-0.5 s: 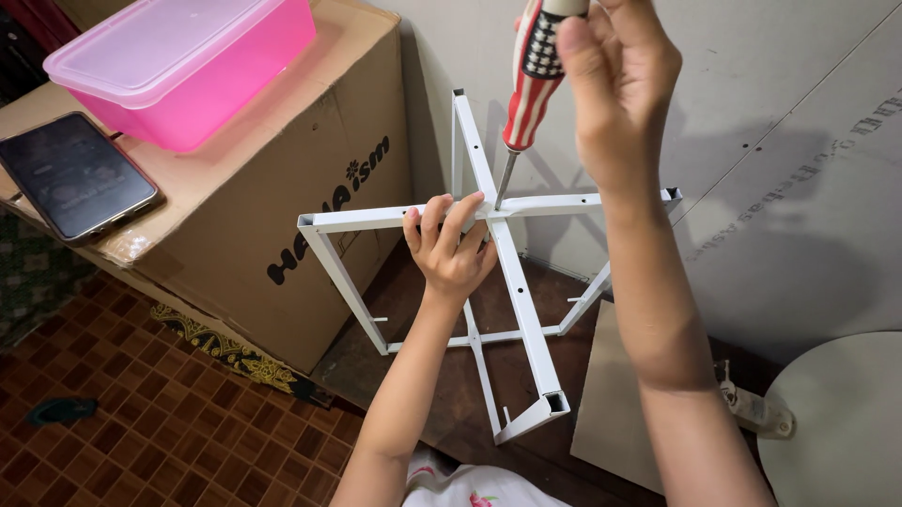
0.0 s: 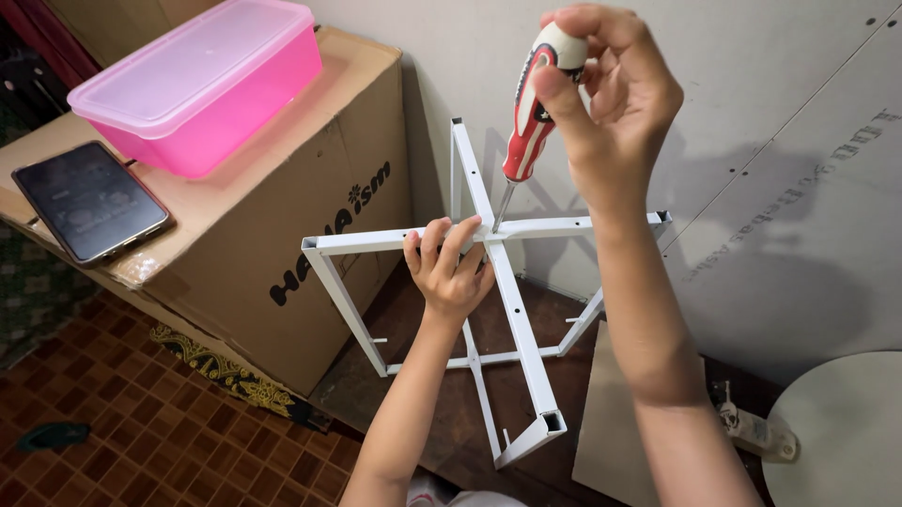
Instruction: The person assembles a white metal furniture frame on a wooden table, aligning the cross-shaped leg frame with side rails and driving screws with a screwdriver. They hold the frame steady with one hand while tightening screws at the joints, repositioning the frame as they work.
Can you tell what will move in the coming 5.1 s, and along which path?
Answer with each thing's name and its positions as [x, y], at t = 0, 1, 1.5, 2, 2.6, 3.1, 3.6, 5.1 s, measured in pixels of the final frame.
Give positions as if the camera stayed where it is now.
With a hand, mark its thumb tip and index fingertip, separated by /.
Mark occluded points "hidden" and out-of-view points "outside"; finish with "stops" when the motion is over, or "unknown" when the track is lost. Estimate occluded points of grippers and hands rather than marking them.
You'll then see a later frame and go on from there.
screwdriver with stars-and-stripes handle: [533, 124] [515, 116] [516, 111] [509, 104] [521, 116] [521, 117] [513, 117] [525, 117]
right hand: [550, 64]/[560, 29] [548, 63]/[529, 6] [525, 63]/[537, 2] [521, 66]/outside [514, 76]/outside [516, 78]/[537, 15] [536, 80]/[543, 6] [495, 88]/[541, 22]

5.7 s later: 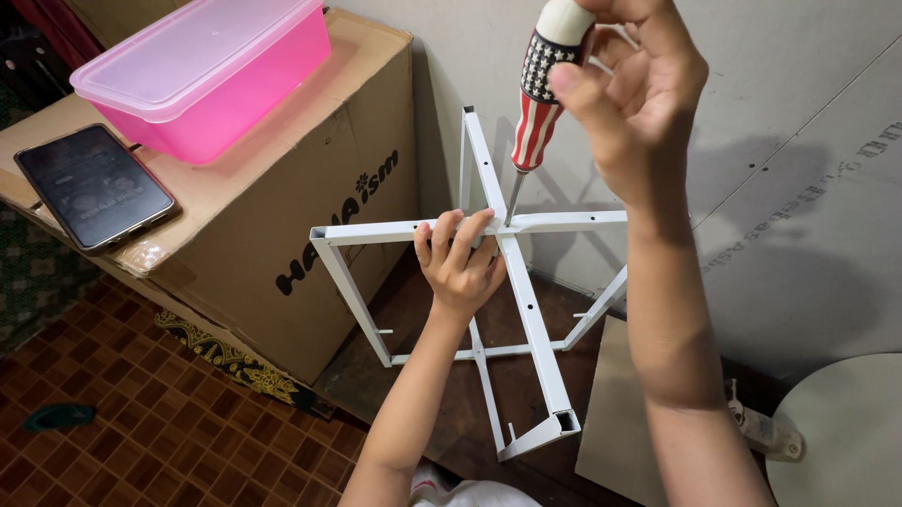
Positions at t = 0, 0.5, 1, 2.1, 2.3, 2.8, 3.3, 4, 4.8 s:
screwdriver with stars-and-stripes handle: [540, 107] [548, 108] [551, 106] [534, 109] [546, 101] [551, 103] [557, 100] [541, 107] [545, 109]
right hand: [550, 65]/[582, 8] [555, 66]/[594, 21] [557, 63]/[589, 19] [544, 72]/[578, 2] [548, 49]/outside [560, 44]/[604, 5] [562, 52]/[608, 20] [572, 75]/[581, 4] [535, 89]/[567, 49]

